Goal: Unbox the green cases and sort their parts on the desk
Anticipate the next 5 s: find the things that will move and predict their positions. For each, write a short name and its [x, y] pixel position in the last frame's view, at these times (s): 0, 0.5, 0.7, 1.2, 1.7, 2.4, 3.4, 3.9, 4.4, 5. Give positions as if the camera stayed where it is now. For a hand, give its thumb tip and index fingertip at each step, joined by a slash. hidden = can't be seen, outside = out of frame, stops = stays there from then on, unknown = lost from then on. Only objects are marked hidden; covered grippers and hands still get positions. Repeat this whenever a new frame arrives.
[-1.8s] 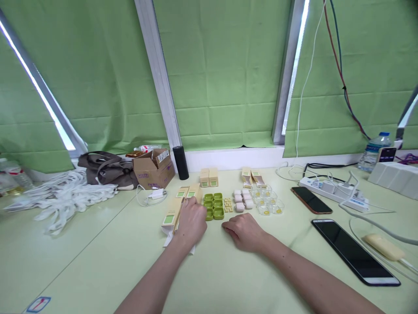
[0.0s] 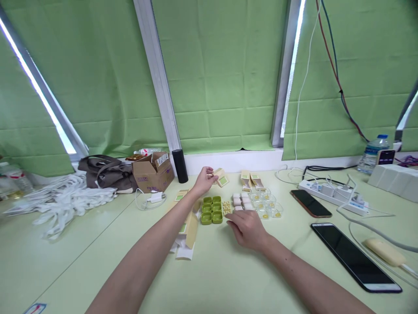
cream carton with green label: [221, 178] [228, 209] [227, 211] [223, 210] [222, 209] [222, 210] [224, 213] [226, 210] [227, 210] [222, 208]
left hand: [218, 177]/[214, 172] [222, 200]/[218, 196] [216, 202]/[217, 197] [223, 213]/[223, 200] [217, 219]/[220, 212] [218, 218]/[222, 213] [220, 222]/[223, 211] [220, 222]/[221, 208] [221, 223]/[222, 200] [216, 220]/[217, 198]
right hand: [231, 222]/[228, 222] [233, 220]/[236, 197] [232, 222]/[235, 198] [231, 222]/[236, 194] [236, 217]/[233, 202] [236, 218]/[232, 201] [236, 217]/[231, 203] [240, 207]/[243, 196] [248, 206]/[243, 195] [239, 215]/[229, 208]

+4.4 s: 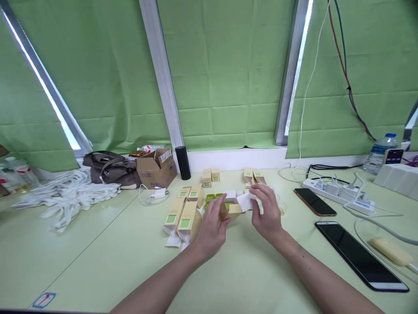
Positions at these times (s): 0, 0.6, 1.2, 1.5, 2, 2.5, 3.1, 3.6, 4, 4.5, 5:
cream carton with green label: [231, 206] [226, 204] [226, 208] [222, 208] [218, 196] [216, 190] [227, 201] [233, 196] [232, 198] [230, 199] [230, 201]
green case cap with loop: hidden [226, 205] [231, 205] [233, 206] [246, 202] [239, 225] stops
clear case cover with yellow dot: hidden hidden hidden hidden [240, 206] [239, 232] stops
left hand: [225, 219]/[226, 196] [220, 216]/[222, 194] [220, 217]/[233, 201] [217, 215]/[229, 198] [213, 207]/[213, 188] [216, 201]/[209, 186] [218, 205]/[224, 196] [227, 211]/[224, 196] [228, 212]/[225, 197] [228, 211]/[224, 199] [228, 216]/[225, 200]
right hand: [253, 202]/[249, 191] [244, 211]/[235, 204] [236, 208]/[233, 208] [237, 204]/[239, 208] [248, 195]/[250, 198] [241, 220]/[240, 222] [234, 207]/[231, 207] [238, 202]/[234, 202] [234, 205]/[232, 203] stops

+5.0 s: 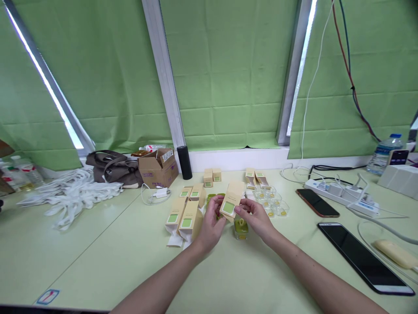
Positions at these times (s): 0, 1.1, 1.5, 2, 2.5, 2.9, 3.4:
cream carton with green label: [232, 201] [235, 198] [234, 198] [234, 201] [233, 204] [229, 197] [228, 222]
folded cardboard insert: hidden hidden hidden hidden [245, 197] [248, 201] [244, 217]
left hand: [230, 216]/[227, 199] [230, 217]/[228, 200] [226, 210]/[226, 203] [234, 216]/[226, 205] [223, 207]/[227, 205] [225, 208]/[221, 202] [217, 207]/[221, 207]
right hand: [235, 206]/[233, 205] [239, 200]/[238, 205] [238, 202]/[235, 201] [239, 201]/[232, 205] [241, 201]/[234, 200] [242, 205]/[239, 204] [243, 215]/[238, 206]

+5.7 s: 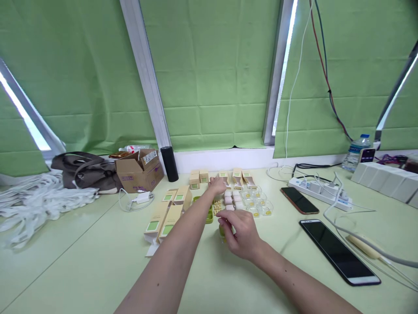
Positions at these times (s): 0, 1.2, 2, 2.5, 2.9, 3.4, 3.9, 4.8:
green case cap with loop: [223, 229] [223, 225] [216, 212] [223, 200] [220, 206] [213, 213] [217, 214] [213, 214]
clear case cover with yellow dot: [224, 238] [226, 233] [221, 214] [230, 205] [228, 203] [222, 213] stops
white rounded case core: hidden hidden hidden [229, 202] [226, 204] [221, 211] hidden hidden
left hand: [229, 185]/[225, 181] [226, 234]/[227, 218] [219, 214]/[216, 210] [205, 205]/[211, 209] [209, 208]/[212, 213] [220, 218]/[225, 208] [224, 222]/[215, 208] [212, 210]/[214, 212]
right hand: [223, 221]/[217, 220] [236, 204]/[232, 202] [218, 223]/[220, 204] [236, 201]/[227, 199] [232, 206]/[230, 195] [227, 220]/[224, 206] [225, 215]/[223, 202] [217, 220]/[218, 203]

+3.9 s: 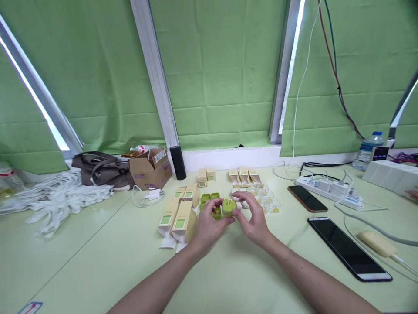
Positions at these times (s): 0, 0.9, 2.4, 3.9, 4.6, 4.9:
green case cap with loop: [229, 207] [224, 206] [210, 199] [221, 205] [232, 204] [228, 205]
clear case cover with yellow dot: [230, 212] [231, 209] [258, 192] [279, 216] stops
white rounded case core: hidden hidden [214, 197] [222, 205] [226, 204] [223, 207]
left hand: [233, 216]/[224, 203] [222, 205]/[223, 206] [210, 199]/[208, 198] [225, 206]/[226, 200] [223, 213]/[226, 200] [224, 211]/[223, 203]
right hand: [234, 209]/[233, 197] [226, 214]/[227, 198] [268, 191]/[263, 194] [224, 213]/[221, 197] [230, 211]/[231, 196] [229, 209]/[233, 192]

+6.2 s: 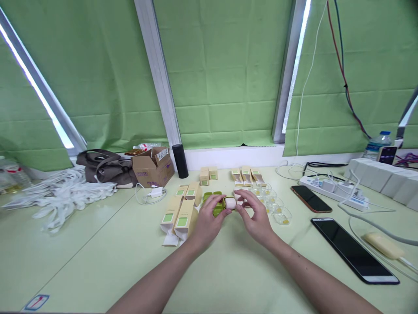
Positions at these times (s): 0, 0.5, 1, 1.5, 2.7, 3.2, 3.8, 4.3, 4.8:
green case cap with loop: [229, 203] [225, 205] [224, 205] [223, 206] [227, 201] [222, 197] stops
white rounded case core: [231, 203] [233, 206] [231, 207] [231, 207] [248, 192] [246, 192] [252, 189] [250, 206] [250, 207]
left hand: [230, 209]/[228, 198] [230, 208]/[231, 199] [226, 207]/[230, 199] [225, 206]/[230, 199] [226, 207]/[223, 194] [222, 202]/[217, 191] stops
right hand: [237, 205]/[233, 194] [234, 211]/[227, 199] [233, 213]/[227, 199] [232, 211]/[225, 200] [255, 189]/[241, 191] [248, 194]/[243, 184] [253, 195]/[250, 186] [262, 210]/[252, 213] [263, 212]/[252, 213]

